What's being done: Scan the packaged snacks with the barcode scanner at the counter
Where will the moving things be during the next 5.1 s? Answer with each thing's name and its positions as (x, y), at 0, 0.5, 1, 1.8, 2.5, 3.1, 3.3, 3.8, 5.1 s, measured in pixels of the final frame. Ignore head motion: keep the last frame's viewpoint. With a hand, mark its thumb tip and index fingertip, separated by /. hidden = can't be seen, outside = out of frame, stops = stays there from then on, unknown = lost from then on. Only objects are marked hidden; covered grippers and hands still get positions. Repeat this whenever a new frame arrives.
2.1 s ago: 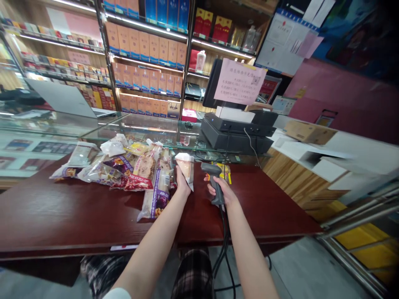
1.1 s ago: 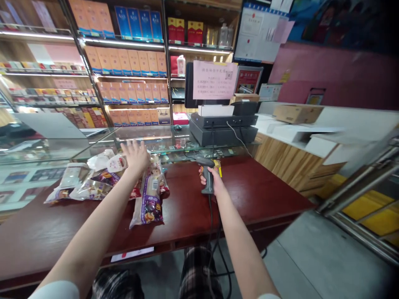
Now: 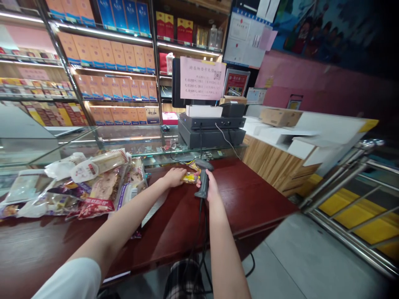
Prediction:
gray handheld barcode scanner: (204, 177) (196, 179) (191, 179) (191, 179) (193, 179) (204, 176) (208, 177) (211, 176) (185, 184)
small yellow cake packet: (190, 177) (162, 160) (158, 162) (159, 161) (108, 160) (105, 165) stops
small yellow cake packet: (198, 168) (198, 168) (198, 168) (198, 168) (198, 168) (198, 168) (198, 168) (196, 165) (145, 168)
left hand: (183, 182)/(186, 177) (156, 162)/(158, 163) (152, 164)/(153, 164) (153, 165)/(154, 164) (104, 161)/(106, 155) (165, 161)/(167, 158) (189, 173)/(191, 166) (193, 176)/(192, 170) (140, 170)/(143, 166)
right hand: (205, 169)/(201, 172) (196, 172)/(192, 175) (192, 173)/(188, 176) (192, 172)/(187, 175) (193, 172)/(189, 176) (207, 169)/(203, 172) (213, 169)/(209, 172) (215, 170)/(212, 172) (184, 178)/(181, 179)

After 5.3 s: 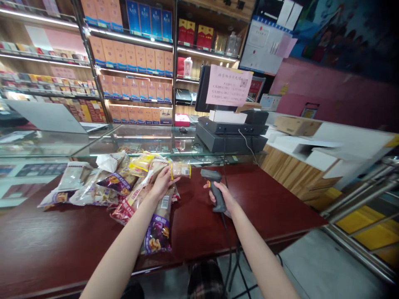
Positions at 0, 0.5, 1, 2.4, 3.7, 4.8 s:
gray handheld barcode scanner: (215, 188) (215, 187) (218, 185) (219, 187) (141, 173) (145, 178)
small yellow cake packet: (181, 169) (180, 170) (181, 171) (150, 167) stops
purple and clear bread bag: (160, 222) (160, 222) (160, 222) (160, 222) (151, 228) (193, 164)
left hand: (174, 171)/(174, 167) (174, 171)/(174, 167) (176, 172)/(177, 167) (145, 263)/(162, 245) (131, 160)/(153, 167) (140, 166)/(153, 176)
right hand: (214, 183)/(209, 184) (214, 183)/(209, 184) (216, 181)/(212, 181) (218, 181)/(214, 183) (162, 216)/(177, 190) (200, 159)/(201, 160)

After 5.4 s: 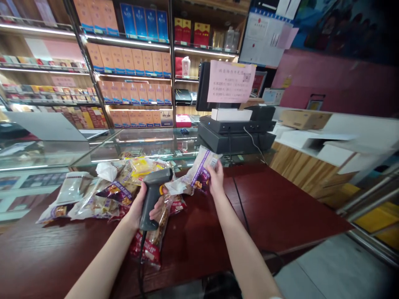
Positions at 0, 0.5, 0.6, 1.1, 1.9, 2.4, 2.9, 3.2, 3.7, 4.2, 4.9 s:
gray handheld barcode scanner: (153, 195) (159, 197) (159, 198) (164, 200) (165, 198) (164, 198) (156, 191) (155, 191) (154, 191) (155, 192) (161, 197)
purple and clear bread bag: (203, 169) (197, 169) (198, 168) (193, 168) (193, 169) (195, 167) (210, 179) (220, 180) stops
small white snack packet: (178, 186) (178, 186) (178, 186) (178, 186) (178, 186) (178, 186) (178, 186) (181, 185) (193, 174) (191, 174) (186, 177)
left hand: (146, 183)/(165, 193) (153, 185)/(170, 194) (153, 185)/(171, 195) (159, 187)/(173, 200) (161, 186)/(171, 202) (160, 185)/(168, 206) (150, 181)/(162, 197) (149, 180)/(164, 190) (147, 179)/(163, 188) (150, 181)/(165, 190) (159, 185)/(171, 195)
right hand: (209, 165)/(215, 159) (197, 172)/(203, 165) (196, 173)/(204, 165) (193, 176)/(198, 170) (193, 176)/(199, 169) (196, 174)/(204, 169) (205, 173)/(211, 165) (184, 191)/(186, 177) (195, 178)/(207, 173) (194, 182)/(203, 171) (192, 186)/(195, 175)

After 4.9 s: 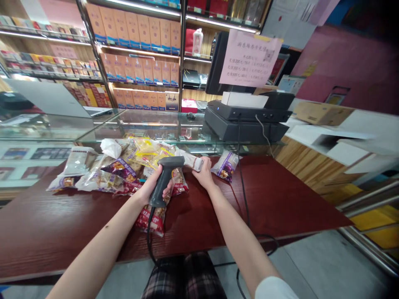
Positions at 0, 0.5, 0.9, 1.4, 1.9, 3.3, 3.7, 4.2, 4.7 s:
gray handheld barcode scanner: (165, 177) (166, 177) (164, 175) (164, 175) hidden (156, 170) (157, 171) (156, 172) (154, 169)
small white snack packet: (190, 161) (192, 162) (190, 160) (190, 160) (193, 158) (227, 169) stops
red and clear bread bag: (179, 180) (179, 180) (179, 180) (179, 180) (179, 180) (179, 180) (179, 180) (154, 187) (179, 171)
right hand: (195, 170)/(199, 160) (196, 169)/(197, 158) (195, 168)/(196, 157) (196, 168)/(196, 157) (201, 167)/(203, 154) (177, 181)/(180, 174) (177, 183)/(180, 175) (178, 182)/(181, 175) (196, 166)/(195, 162)

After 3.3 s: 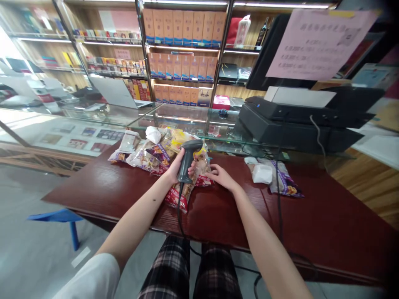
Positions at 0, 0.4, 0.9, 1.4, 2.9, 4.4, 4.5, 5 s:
red and clear bread bag: (203, 170) (203, 170) (203, 170) (217, 162) (222, 156) (219, 156) (219, 156) (247, 159)
right hand: (204, 174)/(207, 168) (204, 175)/(207, 168) (205, 174)/(208, 169) (226, 162)/(225, 158) (228, 165)/(232, 159) (226, 164)/(226, 163) (226, 164)/(227, 163) (250, 163)/(249, 157)

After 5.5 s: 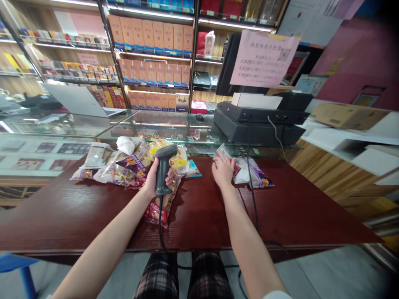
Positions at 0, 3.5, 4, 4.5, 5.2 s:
gray handheld barcode scanner: (163, 167) (172, 176) (166, 170) (159, 165) (156, 164)
red and clear bread bag: (225, 159) (233, 164) stops
red and clear bread bag: (160, 204) hidden (216, 167) (213, 174) (221, 178)
left hand: (158, 157)/(168, 170) (170, 165)/(180, 177) (162, 160)/(174, 170) (154, 155)/(165, 163) (151, 154)/(162, 163)

